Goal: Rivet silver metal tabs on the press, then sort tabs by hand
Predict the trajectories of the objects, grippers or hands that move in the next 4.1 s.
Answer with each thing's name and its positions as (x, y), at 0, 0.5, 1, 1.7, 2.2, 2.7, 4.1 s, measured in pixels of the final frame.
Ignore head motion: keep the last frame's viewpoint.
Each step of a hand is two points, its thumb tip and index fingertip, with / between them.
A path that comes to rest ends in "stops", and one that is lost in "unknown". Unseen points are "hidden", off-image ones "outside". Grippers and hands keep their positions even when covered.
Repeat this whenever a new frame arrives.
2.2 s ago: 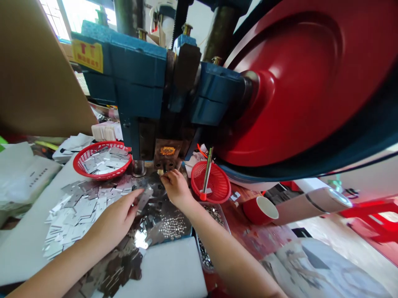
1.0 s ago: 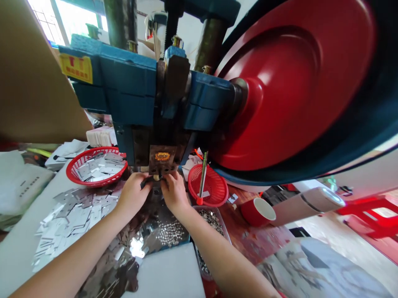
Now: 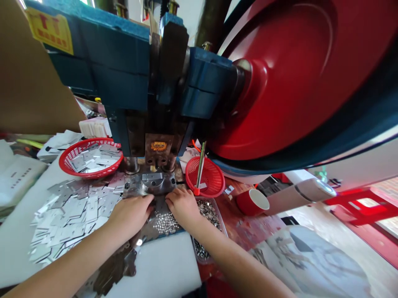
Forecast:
left hand: (150, 204)/(153, 201) (146, 205)/(147, 206) (136, 209)/(140, 206) (144, 178)/(146, 178) (152, 177)/(151, 179) (145, 175)/(147, 173) (148, 172)/(152, 171)
right hand: (168, 198)/(168, 201) (156, 173)/(157, 176) (155, 181)/(152, 177) (164, 177)/(156, 176) (156, 179)/(154, 180) (166, 179)/(160, 176) (161, 181)/(149, 177)

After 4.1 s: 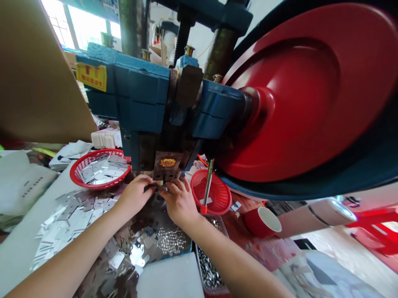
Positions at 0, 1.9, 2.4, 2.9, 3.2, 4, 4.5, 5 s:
left hand: (154, 185)/(157, 184) (124, 229)/(129, 218) (124, 230)/(129, 218) (122, 227)/(127, 218) (122, 227)/(127, 218) (119, 222)/(123, 214) (122, 223)/(124, 217) (134, 220)/(132, 223)

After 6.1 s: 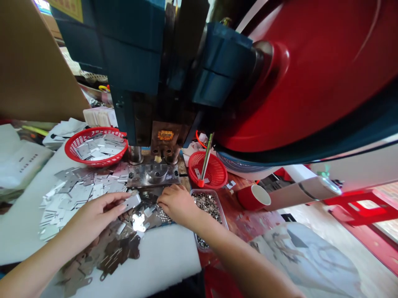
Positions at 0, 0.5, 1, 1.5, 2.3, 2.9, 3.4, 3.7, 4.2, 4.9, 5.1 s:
rectangular silver metal plate: (132, 201) (140, 181) (155, 163) (157, 163) (158, 163) (156, 167) stops
left hand: (126, 203)/(127, 193) (137, 183)/(137, 178) (155, 165)/(155, 162) (155, 165)/(160, 159) (155, 165)/(159, 158) (139, 185)/(141, 183) (148, 211)/(148, 210) (145, 204)/(148, 206) (149, 165)/(150, 165) (152, 164)/(152, 163) (150, 161)/(150, 160)
right hand: (160, 204)/(160, 205) (162, 169)/(156, 167) (163, 164)/(159, 162) (163, 164)/(158, 159) (162, 163)/(157, 159) (170, 185)/(169, 186) (171, 170)/(168, 172) (159, 166)/(157, 167) (168, 168)/(158, 163) (163, 170)/(156, 168) (169, 169)/(162, 167)

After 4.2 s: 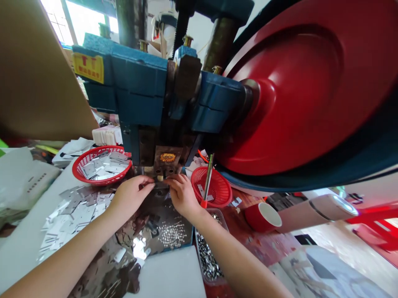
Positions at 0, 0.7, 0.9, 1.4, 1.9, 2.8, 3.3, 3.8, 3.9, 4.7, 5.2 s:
rectangular silver metal plate: (159, 188) (159, 188) (159, 188) (159, 188) (171, 181) hidden hidden hidden hidden hidden hidden
thin silver metal tab: (159, 183) (158, 184) (156, 182) (161, 189) (171, 180) hidden hidden hidden hidden hidden hidden
rectangular silver metal plate: hidden hidden hidden hidden hidden (137, 216) (158, 193) (158, 182) (158, 182) (158, 186) (158, 186)
left hand: (152, 183)/(152, 183) (154, 182)/(155, 181) (153, 179)/(153, 177) (113, 202)/(114, 199) (120, 216)/(114, 210) (127, 213)/(128, 207) (151, 191)/(151, 189) (155, 182)/(157, 177) (155, 182)/(159, 176) (153, 197)/(155, 196) (155, 219)/(154, 223)
right hand: (171, 186)/(161, 181) (165, 189)/(158, 187) (172, 188)/(165, 185) (209, 194)/(194, 185) (177, 177)/(176, 181) (165, 201)/(163, 203) (169, 185)/(159, 184) (164, 184)/(161, 177) (164, 184)/(161, 177) (175, 192)/(171, 193) (180, 198)/(176, 197)

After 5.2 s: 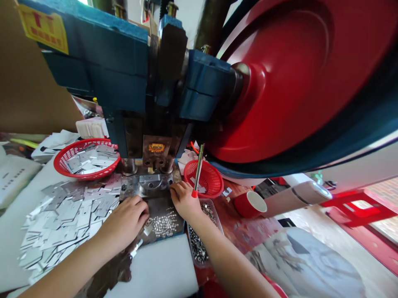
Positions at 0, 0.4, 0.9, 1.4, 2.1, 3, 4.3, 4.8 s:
left hand: (146, 212)/(146, 215) (146, 211)/(148, 214) (148, 213)/(151, 210) (148, 213)/(153, 212) (145, 214)/(152, 212) (138, 181)/(137, 176) (146, 175)/(148, 171) (112, 187)/(113, 183)
right hand: (172, 190)/(168, 189) (170, 193)/(168, 191) (171, 189)/(168, 192) (153, 178)/(150, 178) (164, 177)/(157, 176) (158, 182)/(148, 179) (157, 180)/(147, 178) (197, 188)/(188, 180)

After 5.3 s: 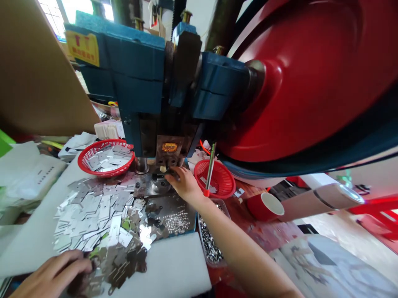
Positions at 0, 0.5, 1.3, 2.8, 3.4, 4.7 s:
rectangular silver metal plate: hidden hidden (132, 216) (131, 205) (161, 175) (162, 177)
right hand: (170, 175)/(170, 172) (202, 186)/(200, 183) (164, 211)/(166, 214) (141, 208)/(134, 202) (168, 176)/(166, 172) (183, 194)/(179, 190)

